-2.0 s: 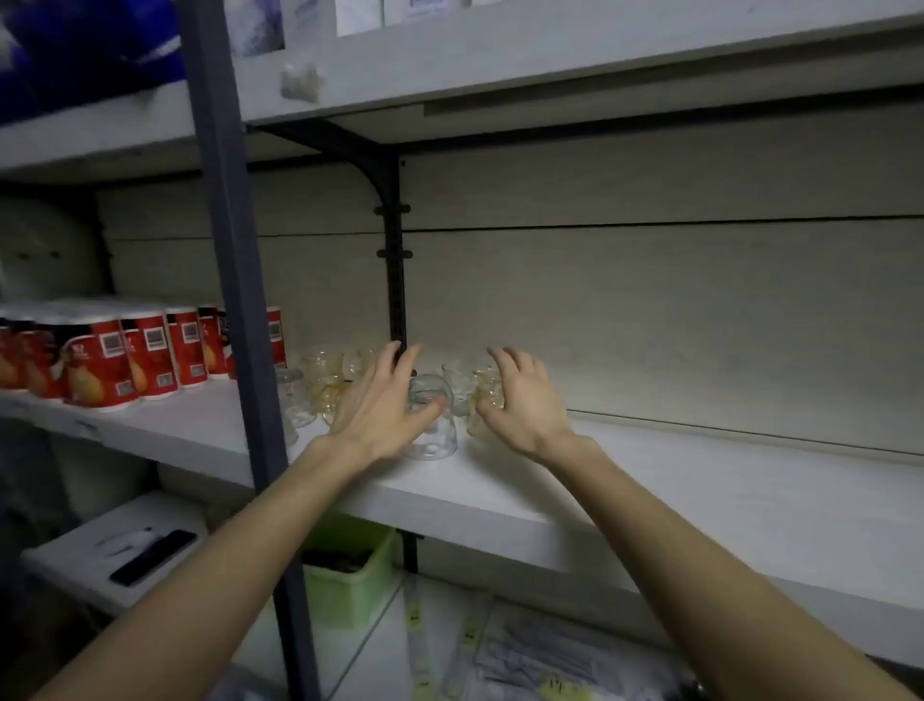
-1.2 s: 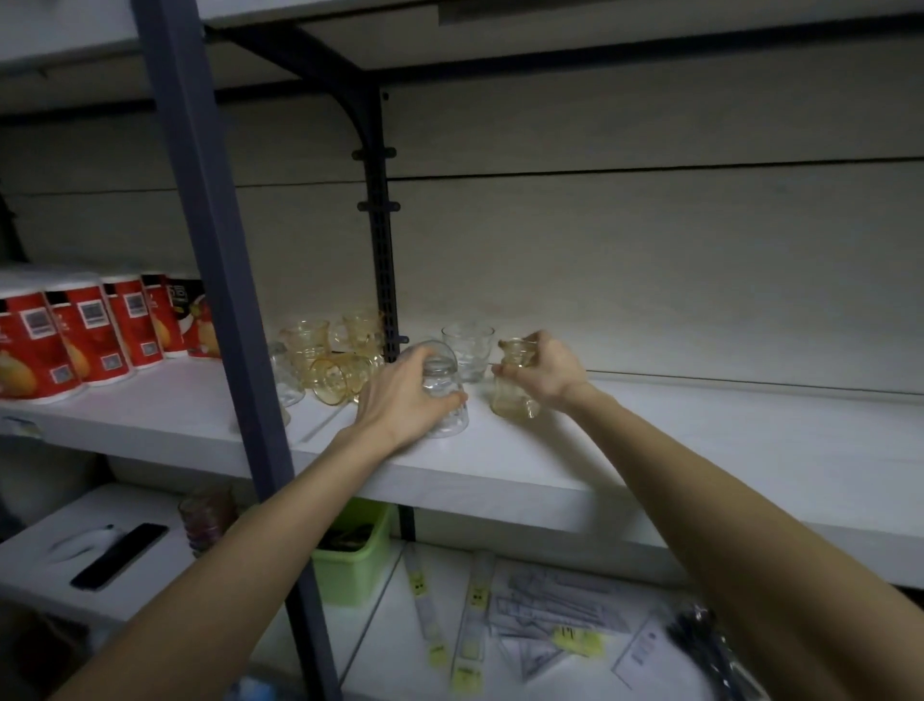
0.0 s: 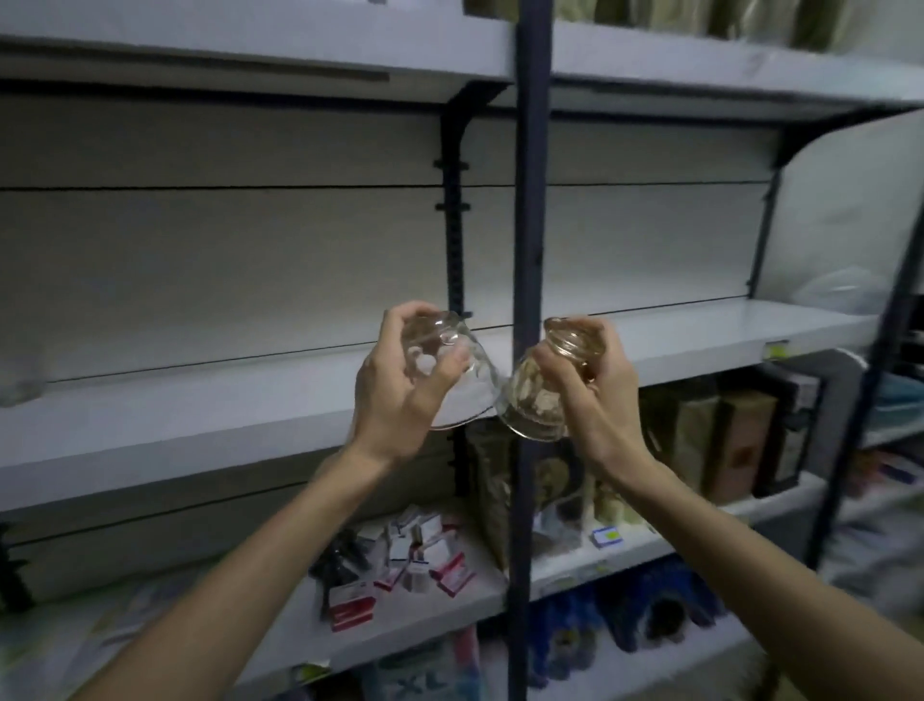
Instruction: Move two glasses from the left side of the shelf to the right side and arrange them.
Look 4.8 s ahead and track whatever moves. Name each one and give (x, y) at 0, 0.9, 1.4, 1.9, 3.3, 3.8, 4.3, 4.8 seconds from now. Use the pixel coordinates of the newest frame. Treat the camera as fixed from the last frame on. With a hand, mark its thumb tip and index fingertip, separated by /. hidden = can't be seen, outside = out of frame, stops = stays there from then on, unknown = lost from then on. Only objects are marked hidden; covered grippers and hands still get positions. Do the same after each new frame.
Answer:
clear glass tumbler: (450, 371) (695, 297) (707, 293) (724, 289) (686, 305) stops
amber footed glass mug: (549, 380) (789, 296) (782, 281) (757, 292) stops
left hand: (463, 344)/(440, 316) (710, 280)/(671, 289) (713, 278)/(697, 287) (731, 280)/(720, 286) (730, 304)/(677, 269) (657, 326)/(636, 299) (415, 410)/(352, 381) (155, 497)/(54, 483)
right hand: (536, 348)/(554, 327) (789, 267)/(812, 283) (799, 270)/(789, 288) (768, 300)/(774, 290) (730, 302)/(724, 283) (693, 315)/(685, 290) (500, 408)/(474, 358) (197, 457)/(186, 396)

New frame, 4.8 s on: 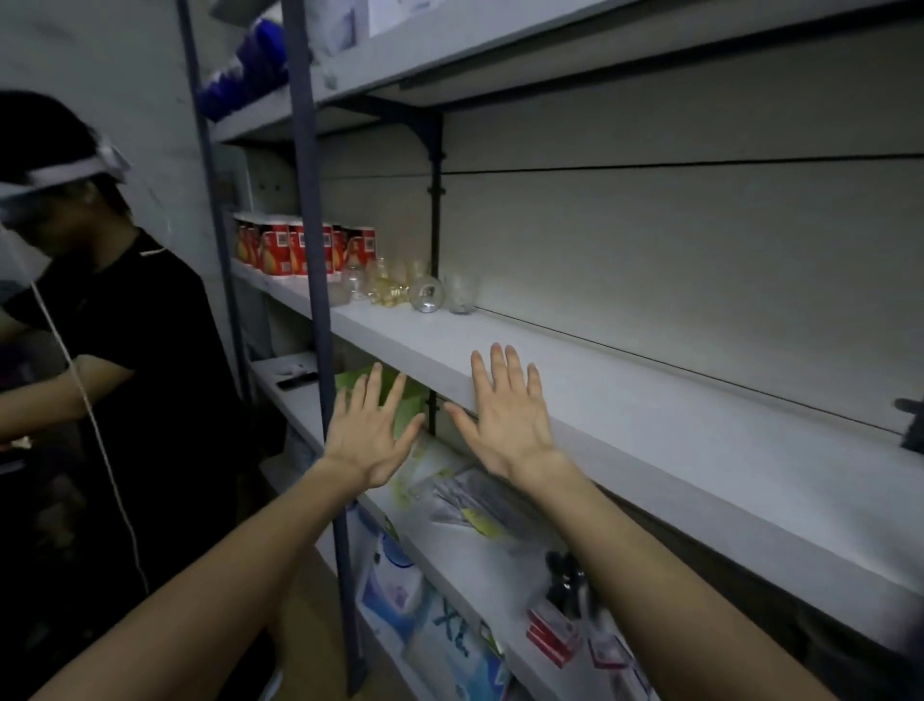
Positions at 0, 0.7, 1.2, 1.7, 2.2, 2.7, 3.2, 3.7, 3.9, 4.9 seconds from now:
amber footed glass mug: (391, 292) (391, 292) (391, 292) (391, 292) (397, 290) (386, 279) (397, 257) (482, 387) (584, 494) hidden
clear glass tumbler: (461, 292) (461, 292) (461, 292) (455, 292) (458, 294) (474, 297) (476, 289) (579, 454) (803, 694) hidden
left hand: (423, 409)/(399, 367) (380, 305)/(367, 284) (397, 300)/(394, 271) (396, 302)/(391, 279) (395, 303)/(393, 276) (397, 288)/(381, 262) (400, 270)/(390, 241) (469, 377)/(490, 343) (565, 491)/(601, 430) unknown
right hand: (451, 398)/(479, 348) (437, 305)/(463, 278) (438, 298)/(464, 266) (445, 291)/(468, 289) (439, 289)/(475, 282) (450, 293)/(495, 284) (449, 281)/(506, 271) (536, 435)/(659, 434) (718, 637)/outside unknown

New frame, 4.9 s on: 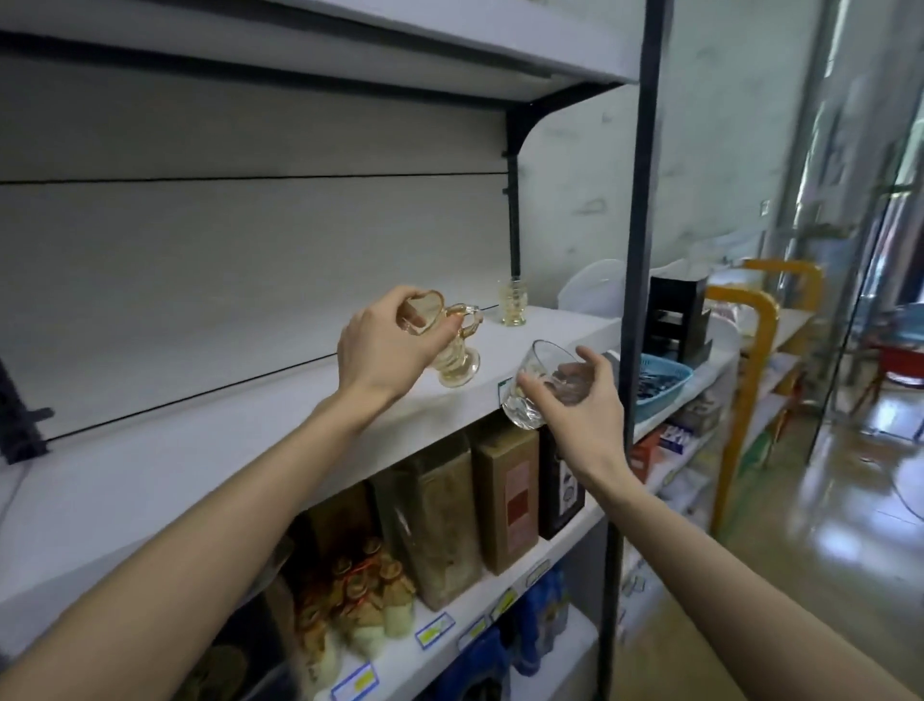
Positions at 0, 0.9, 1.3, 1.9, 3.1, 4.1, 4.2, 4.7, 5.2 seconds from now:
amber footed glass mug: (442, 337) (519, 310) (516, 296) stops
clear glass tumbler: (543, 384) (580, 303) (515, 322) (436, 350) stops
left hand: (461, 312)/(432, 295) (540, 293)/(486, 267) (471, 321)/(442, 298) (368, 419)/(311, 400) unknown
right hand: (521, 376)/(572, 343) (572, 298)/(589, 270) (512, 327)/(518, 283) (428, 350)/(446, 300) unknown

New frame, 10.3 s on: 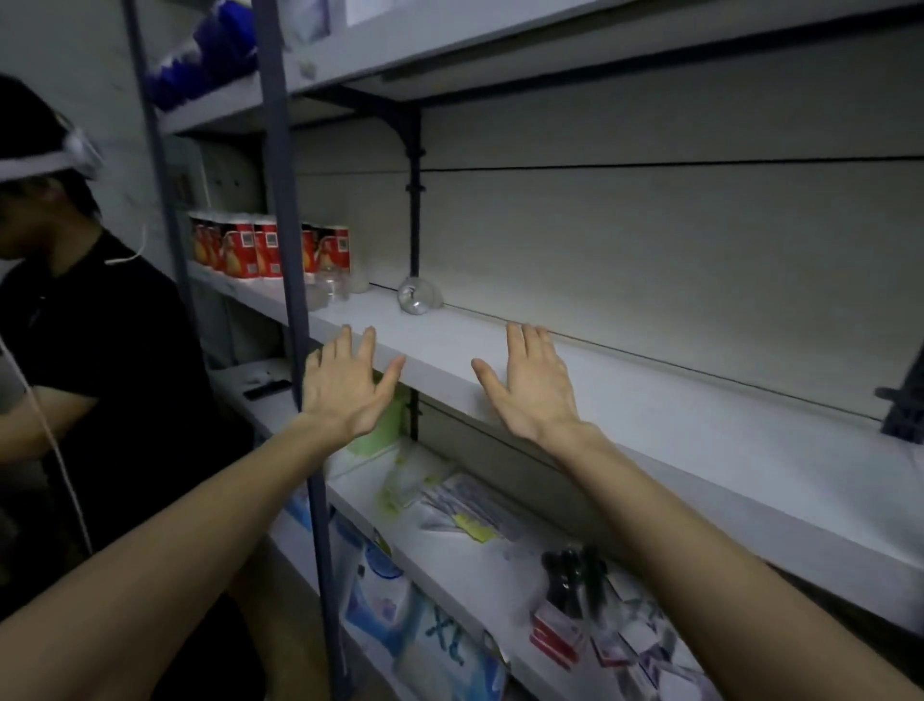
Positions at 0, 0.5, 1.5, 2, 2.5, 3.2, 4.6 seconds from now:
clear glass tumbler: (332, 283) (332, 283) (341, 277) (366, 286) (380, 263) (670, 362) outside
clear glass tumbler: (419, 295) (419, 295) (404, 295) (406, 299) (439, 285) (904, 563) hidden
left hand: (399, 357)/(369, 327) (365, 305)/(345, 277) (353, 282)/(346, 266) (383, 289)/(374, 273) (396, 253)/(379, 244) (668, 376)/(652, 328) unknown
right hand: (480, 357)/(515, 319) (403, 308)/(432, 273) (395, 305)/(413, 279) (396, 310)/(418, 283) (425, 294)/(458, 274) (923, 542)/outside unknown

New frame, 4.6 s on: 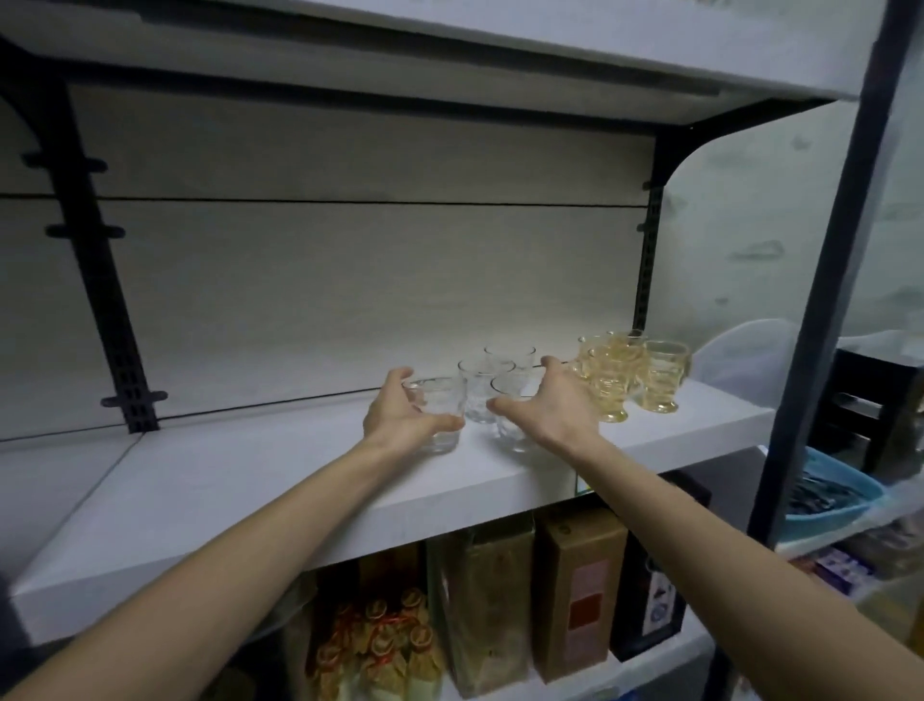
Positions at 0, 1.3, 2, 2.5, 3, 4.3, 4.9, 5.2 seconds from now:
clear glass tumbler: (435, 412) (416, 435) hidden hidden hidden hidden hidden hidden
clear glass tumbler: (520, 408) (468, 431) hidden hidden hidden hidden hidden hidden
left hand: (467, 424)/(412, 371) outside unknown
right hand: (490, 398)/(546, 357) (71, 698)/(86, 632) outside outside outside outside outside outside

